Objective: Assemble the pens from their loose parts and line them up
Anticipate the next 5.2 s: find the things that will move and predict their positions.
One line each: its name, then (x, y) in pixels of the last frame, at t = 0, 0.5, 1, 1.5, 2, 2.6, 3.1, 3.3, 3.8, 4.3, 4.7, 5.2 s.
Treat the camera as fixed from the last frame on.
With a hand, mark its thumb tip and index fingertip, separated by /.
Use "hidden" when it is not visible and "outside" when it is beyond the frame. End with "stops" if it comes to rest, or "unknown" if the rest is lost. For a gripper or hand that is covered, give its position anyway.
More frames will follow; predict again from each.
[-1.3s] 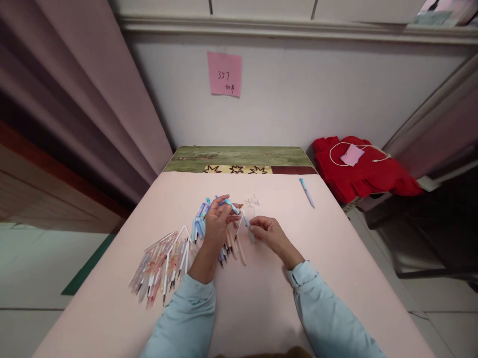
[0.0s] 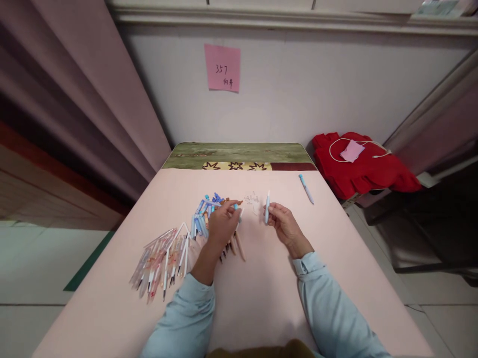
light blue pen barrel with white refill: (267, 209) (264, 209) (261, 211) (249, 222) (232, 211) (230, 208) (221, 205) (215, 205) (213, 205) (216, 206) (230, 211) (235, 209)
short turquoise pen section: (235, 207) (226, 211) (228, 210) hidden hidden hidden (229, 220) stops
left hand: (239, 211)/(238, 203) (230, 211)/(230, 206) (231, 210)/(232, 206) (248, 209)/(249, 211) (226, 200)/(229, 201) (229, 199)/(233, 201) (221, 197)/(225, 198) (215, 196)/(219, 197) (211, 196)/(216, 197) (214, 197)/(220, 197) (229, 203)/(235, 200) (235, 204)/(236, 198)
right hand: (267, 208)/(265, 210) (265, 210)/(263, 212) (261, 212)/(260, 213) (250, 222)/(247, 223) (269, 207)/(267, 209) (258, 214)/(258, 211) (251, 204)/(249, 204) (241, 202)/(238, 202) (243, 202)/(239, 198) (269, 197)/(268, 198) (261, 213)/(259, 216) (267, 208)/(265, 210)

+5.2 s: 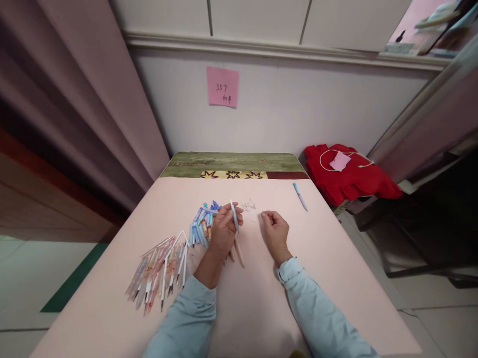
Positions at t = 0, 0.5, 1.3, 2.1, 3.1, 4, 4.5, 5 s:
light blue pen barrel with white refill: (235, 216) (238, 216) (267, 207) (281, 207) (277, 209) (274, 208) stops
left hand: (235, 211)/(236, 205) (236, 209)/(236, 205) (235, 210)/(234, 207) (191, 289)/(159, 280) (193, 293)/(162, 279) (245, 209)/(247, 210) (248, 215)/(248, 215) (246, 217)/(248, 218)
right hand: (265, 215)/(263, 217) (267, 212)/(265, 215) (265, 213)/(266, 214) (279, 213)/(278, 215) (275, 214)/(276, 217) (274, 214)/(271, 216) (271, 213)/(270, 216) (272, 214)/(268, 214)

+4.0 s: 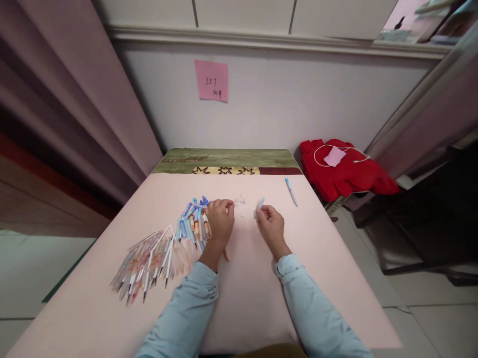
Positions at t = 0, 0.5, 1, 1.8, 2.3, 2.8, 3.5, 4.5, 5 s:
light blue pen barrel with white refill: (260, 204) (259, 203) (258, 202) (260, 202) (259, 203) (259, 203) (259, 205) (259, 206) (244, 212)
white pen refill: (226, 222) (226, 222) (226, 222) (226, 222) (226, 222) (215, 223) (197, 224) hidden hidden
left hand: (231, 205)/(233, 205) (235, 211)/(236, 211) (233, 212)/(235, 214) (232, 214)/(234, 217) (186, 204)/(186, 205) (228, 218)/(225, 221) (199, 212)/(197, 220) (190, 237)/(192, 244) (228, 210)/(230, 210)
right hand: (259, 210)/(258, 212) (257, 209)/(257, 212) (258, 210)/(255, 210) (258, 210)/(256, 210) (258, 211)/(256, 211) (259, 211)/(256, 212) (259, 211)/(257, 211) (259, 213)/(257, 213) (248, 223)/(243, 221)

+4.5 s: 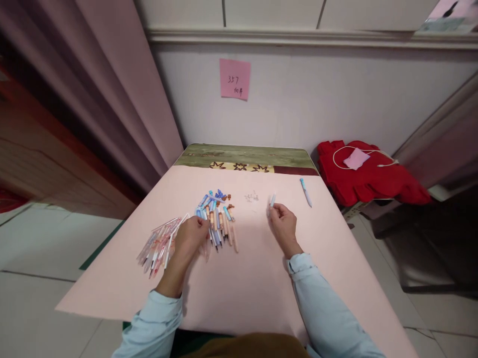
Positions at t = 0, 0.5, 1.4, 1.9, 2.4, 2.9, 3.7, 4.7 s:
light blue pen barrel with white refill: (272, 202) (257, 206) (255, 209) (275, 207) (280, 208) (276, 210) (262, 211) (274, 213)
left hand: (206, 224)/(207, 231) (243, 202)/(244, 203) (246, 203)/(247, 202) (269, 228)/(271, 233) (270, 232)/(271, 236) (255, 221)/(257, 224) (209, 215)/(207, 222) (201, 220)/(202, 222)
right hand: (272, 208)/(269, 208) (261, 216)/(256, 214) (259, 216)/(260, 215) (282, 214)/(281, 215) (285, 214)/(285, 215) (282, 209)/(281, 209) (266, 217)/(270, 219) (280, 214)/(283, 215)

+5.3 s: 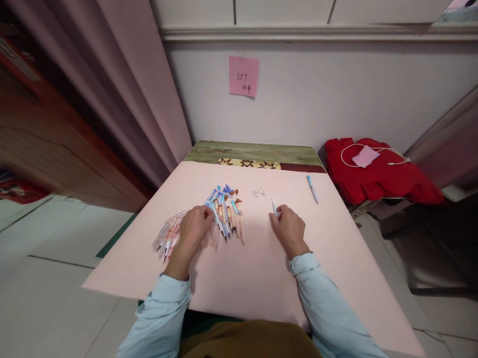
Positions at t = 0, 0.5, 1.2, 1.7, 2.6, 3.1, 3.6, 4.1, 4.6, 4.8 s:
left hand: (211, 216)/(212, 219) (205, 216)/(206, 218) (198, 208)/(198, 211) (203, 195)/(203, 197) (198, 195)/(197, 199) (199, 201)/(196, 205) (206, 213)/(205, 203) (208, 216)/(208, 205) (207, 212)/(204, 200) (219, 210)/(215, 193)
right hand: (276, 213)/(279, 213) (282, 214)/(285, 213) (265, 215)/(267, 220) (265, 216)/(265, 219) (286, 211)/(289, 218) (282, 215)/(286, 220) (276, 219)/(282, 229) (263, 234)/(266, 242) (260, 233)/(264, 242) (244, 218)/(245, 221)

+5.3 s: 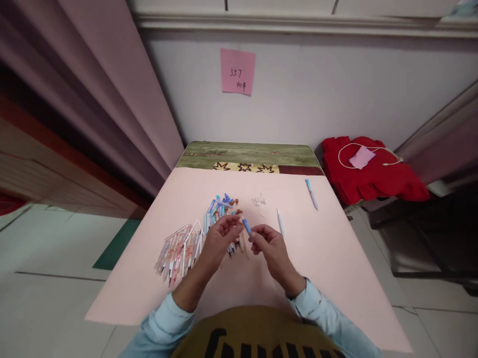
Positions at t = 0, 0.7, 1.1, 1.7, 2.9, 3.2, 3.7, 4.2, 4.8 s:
short blue pen section: (247, 227) (247, 229) (249, 232) (249, 236) (253, 234) (250, 237) stops
white pen refill: hidden hidden hidden hidden (201, 255) (201, 251) (208, 248) (214, 244) (213, 242)
left hand: (243, 228)/(241, 220) (245, 219)/(243, 219) (246, 223)/(242, 223) (245, 229)/(243, 228) (207, 224)/(206, 222) (204, 225)/(202, 225) (221, 226)/(216, 234) (209, 229)/(206, 233) (205, 212)/(205, 212)
right hand: (250, 233)/(251, 236) (253, 239)/(253, 237) (253, 239)/(255, 239) (255, 245)/(256, 248) (254, 240)/(259, 244) (259, 238)/(265, 249) stops

